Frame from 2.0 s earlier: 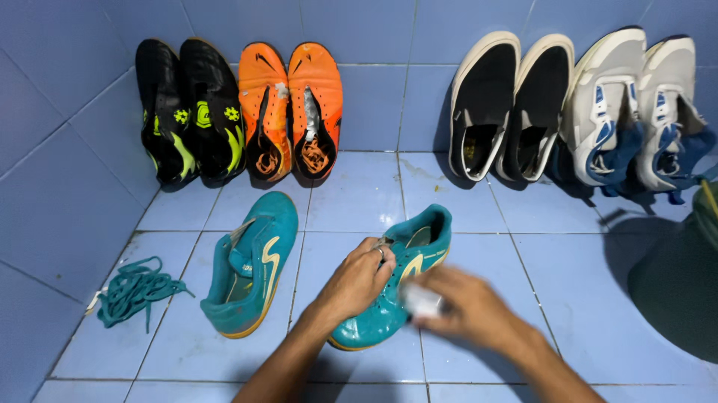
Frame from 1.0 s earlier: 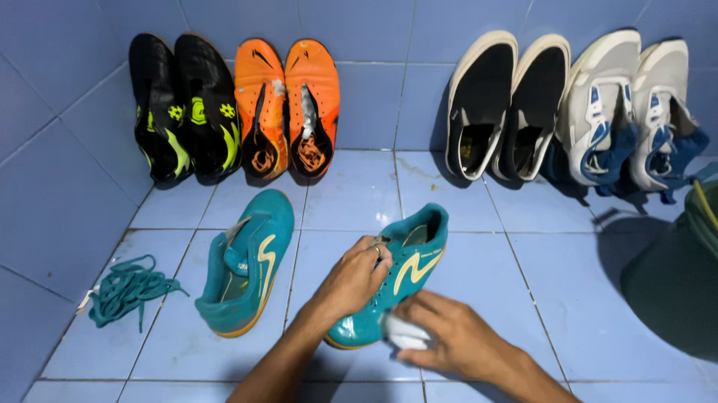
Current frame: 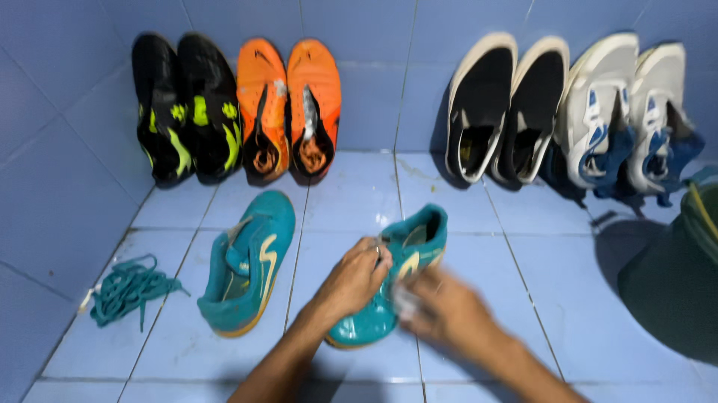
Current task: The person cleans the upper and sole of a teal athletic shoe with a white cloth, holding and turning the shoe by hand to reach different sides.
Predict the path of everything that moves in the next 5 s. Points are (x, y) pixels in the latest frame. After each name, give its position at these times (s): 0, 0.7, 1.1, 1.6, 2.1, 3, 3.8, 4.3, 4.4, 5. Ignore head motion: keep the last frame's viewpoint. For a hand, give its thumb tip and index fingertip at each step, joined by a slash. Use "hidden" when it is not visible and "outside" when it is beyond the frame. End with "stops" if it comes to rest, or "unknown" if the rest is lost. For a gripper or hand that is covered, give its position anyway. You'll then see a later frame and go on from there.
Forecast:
white scrub brush: (406, 301) (401, 292) (387, 327) (393, 336) (402, 336) (414, 302) (390, 314) (385, 321) (380, 336) (399, 306)
right hand: (403, 319)/(399, 283) (390, 315)/(399, 277) (378, 358)/(379, 309) (387, 362)/(386, 321) (395, 361)/(395, 324) (407, 319)/(415, 291) (384, 336)/(387, 298) (380, 345)/(382, 308) (374, 364)/(372, 321) (392, 328)/(396, 293)

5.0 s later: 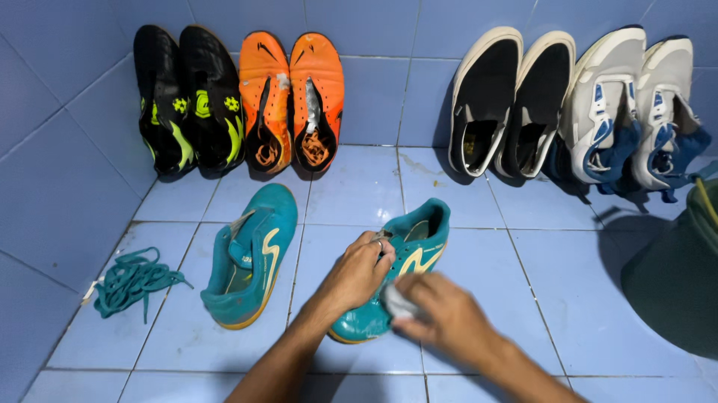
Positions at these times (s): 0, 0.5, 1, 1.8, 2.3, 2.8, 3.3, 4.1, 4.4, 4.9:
white scrub brush: (402, 300) (409, 289) (406, 281) (406, 295) (397, 304) (412, 273) (422, 257) (425, 258) (426, 254) (434, 255)
right hand: (394, 322)/(398, 288) (400, 310)/(409, 278) (403, 303)/(402, 269) (394, 317)/(399, 279) (395, 323)/(384, 288) (408, 294)/(406, 258) (416, 276)/(425, 245) (418, 275)/(428, 245) (419, 274)/(427, 240) (423, 271)/(434, 241)

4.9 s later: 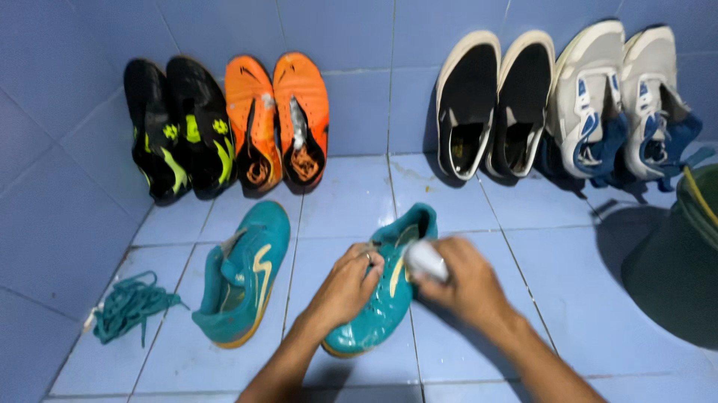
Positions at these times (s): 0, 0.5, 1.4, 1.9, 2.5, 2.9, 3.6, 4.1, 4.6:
white scrub brush: (426, 261) (431, 268) (439, 276) (444, 280) (426, 294) (422, 268) (405, 277) (404, 284) (401, 292)
right hand: (416, 278)/(425, 247) (421, 287)/(429, 254) (431, 300)/(435, 264) (436, 301)/(433, 270) (418, 316)/(412, 277) (416, 291)/(419, 253) (403, 298)/(401, 261) (401, 305)/(396, 269) (395, 316)/(390, 281)

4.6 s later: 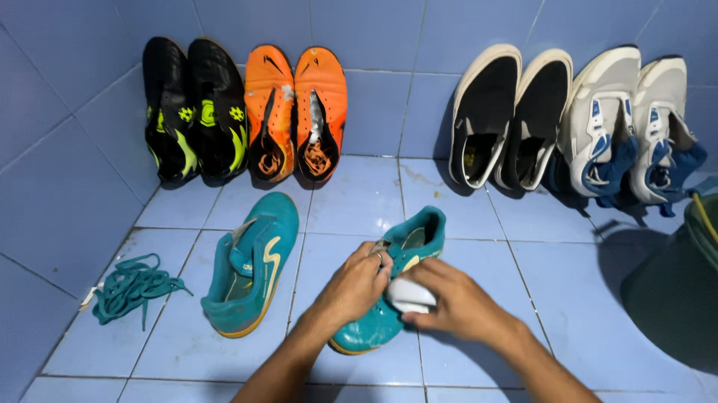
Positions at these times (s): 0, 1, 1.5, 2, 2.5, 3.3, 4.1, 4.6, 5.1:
white scrub brush: (409, 294) (412, 290) (407, 293) (408, 290) (411, 278) (411, 278) (409, 280) (405, 305) (398, 312)
right hand: (403, 318)/(399, 283) (409, 311)/(409, 277) (406, 317)/(403, 280) (403, 312)/(404, 273) (405, 297)/(405, 259) (403, 299)/(408, 256) (405, 300)/(406, 264) (400, 328)/(396, 294) (392, 336)/(385, 293)

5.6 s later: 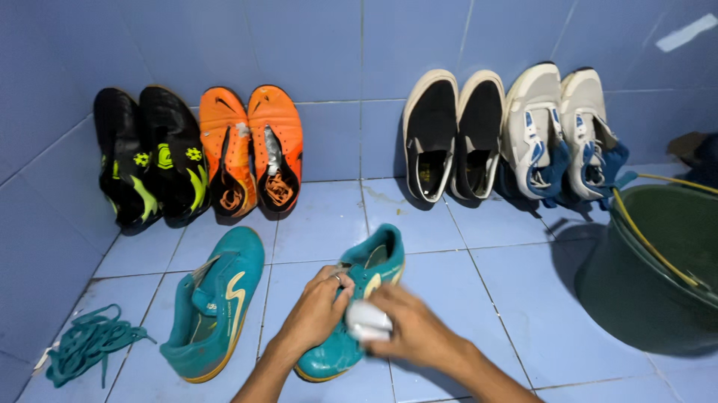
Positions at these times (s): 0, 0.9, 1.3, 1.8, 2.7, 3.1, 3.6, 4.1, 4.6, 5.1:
white scrub brush: (368, 321) (368, 324) (372, 314) (378, 301) (384, 294) (378, 291) (373, 301) (374, 307) (378, 302) (382, 288)
right hand: (365, 344)/(361, 311) (361, 350)/(358, 315) (368, 336)/(364, 299) (374, 323)/(371, 284) (381, 326)/(378, 285) (377, 314)/(377, 277) (370, 325)/(365, 287) (372, 331)/(363, 290) (378, 326)/(370, 281) (377, 308)/(377, 276)

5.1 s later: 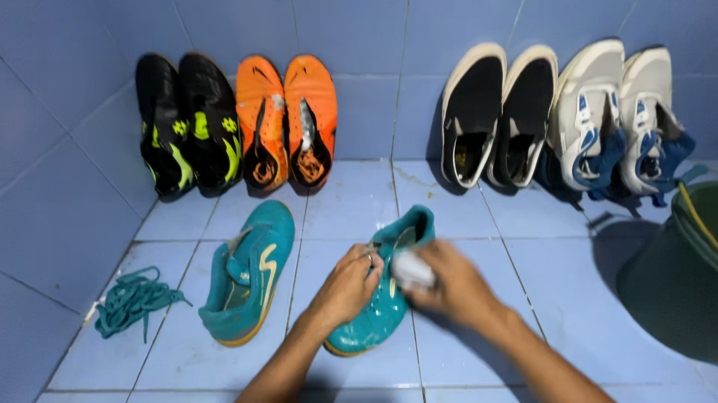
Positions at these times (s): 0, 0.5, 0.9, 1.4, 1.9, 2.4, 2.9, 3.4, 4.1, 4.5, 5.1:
teal athletic shoe: (383, 282) (382, 279) (381, 282) (381, 283) (384, 285) (397, 295) (395, 293) (384, 286) (383, 290) (381, 287) (377, 284)
white scrub brush: (413, 270) (414, 256) (408, 288) (411, 292) (476, 277) (460, 293) (440, 310) (446, 313) (448, 277) (439, 274) (424, 296)
left hand: (378, 269)/(384, 270) (378, 267)/(382, 271) (381, 273)/(383, 270) (381, 273)/(382, 272) (352, 305)/(368, 279) (380, 326)/(386, 290) (387, 324)/(386, 294) (399, 317)/(395, 264) (395, 306)/(390, 269) stops
right hand: (406, 290)/(409, 258) (405, 276)/(410, 239) (403, 311)/(395, 268) (403, 315)/(402, 265) (466, 296)/(472, 251) (454, 310)/(450, 264) (435, 333)/(427, 287) (441, 333)/(430, 284) (448, 299)/(436, 256) (440, 293)/(427, 255) (416, 323)/(407, 277)

